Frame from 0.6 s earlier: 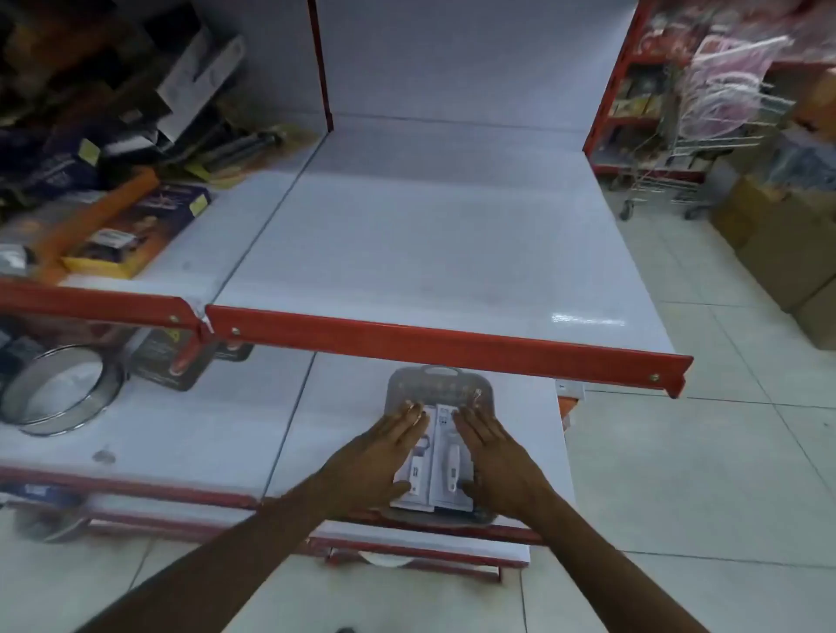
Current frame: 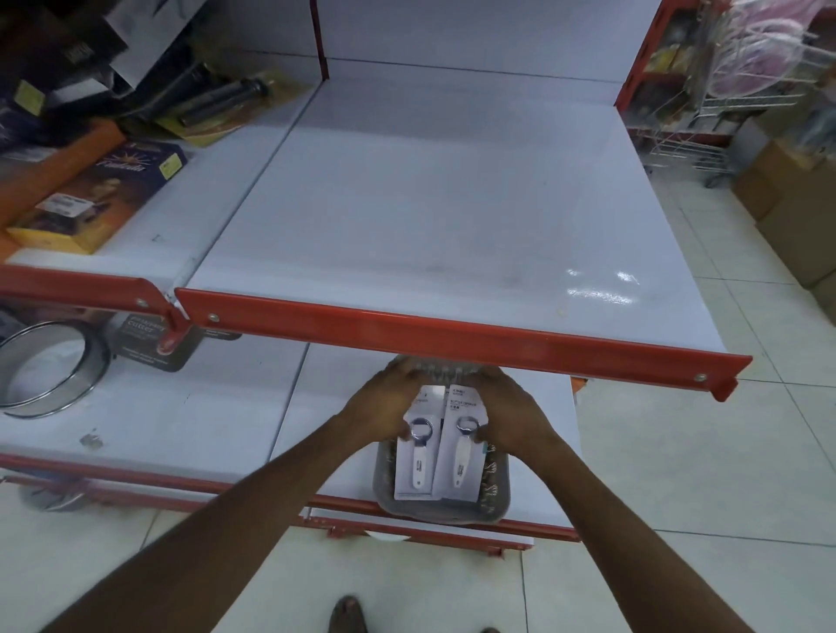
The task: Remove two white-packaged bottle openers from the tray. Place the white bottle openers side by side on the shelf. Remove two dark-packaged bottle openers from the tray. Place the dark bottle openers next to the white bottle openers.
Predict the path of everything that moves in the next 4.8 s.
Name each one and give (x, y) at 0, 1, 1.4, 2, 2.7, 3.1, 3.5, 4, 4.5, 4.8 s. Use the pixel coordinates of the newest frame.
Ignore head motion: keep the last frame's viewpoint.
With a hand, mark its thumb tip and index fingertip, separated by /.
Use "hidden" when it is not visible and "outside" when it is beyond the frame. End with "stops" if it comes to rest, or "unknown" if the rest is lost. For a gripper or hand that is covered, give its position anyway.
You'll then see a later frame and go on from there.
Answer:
white bottle opener in packaging: (419, 445) (347, 218) (369, 254) stops
white bottle opener in packaging: (462, 445) (462, 213) (449, 259) stops
dark bottle opener in packaging: hidden hidden hidden (425, 443) (425, 443) (423, 445) (420, 443) (492, 246) (512, 255) (516, 260)
dark bottle opener in packaging: hidden hidden hidden (461, 444) (461, 444) (461, 446) (487, 448) (667, 257) (602, 260) (614, 273)
left hand: (410, 436)/(428, 376) (336, 144)/(327, 114) (363, 214)/(350, 195) (376, 290)/(373, 233) (418, 467)/(436, 390) (419, 449)/(435, 368) (411, 422)/(414, 412) (465, 166)/(471, 108) (510, 203)/(491, 162) (512, 281)/(520, 209)
right hand: (469, 440)/(462, 382) (488, 128)/(481, 108) (461, 219)/(462, 207) (530, 297)/(539, 212) (456, 466)/(449, 381) (463, 446)/(452, 369) (494, 429)/(481, 416) (679, 154)/(678, 108) (606, 204)/(600, 186) (580, 281)/(582, 229)

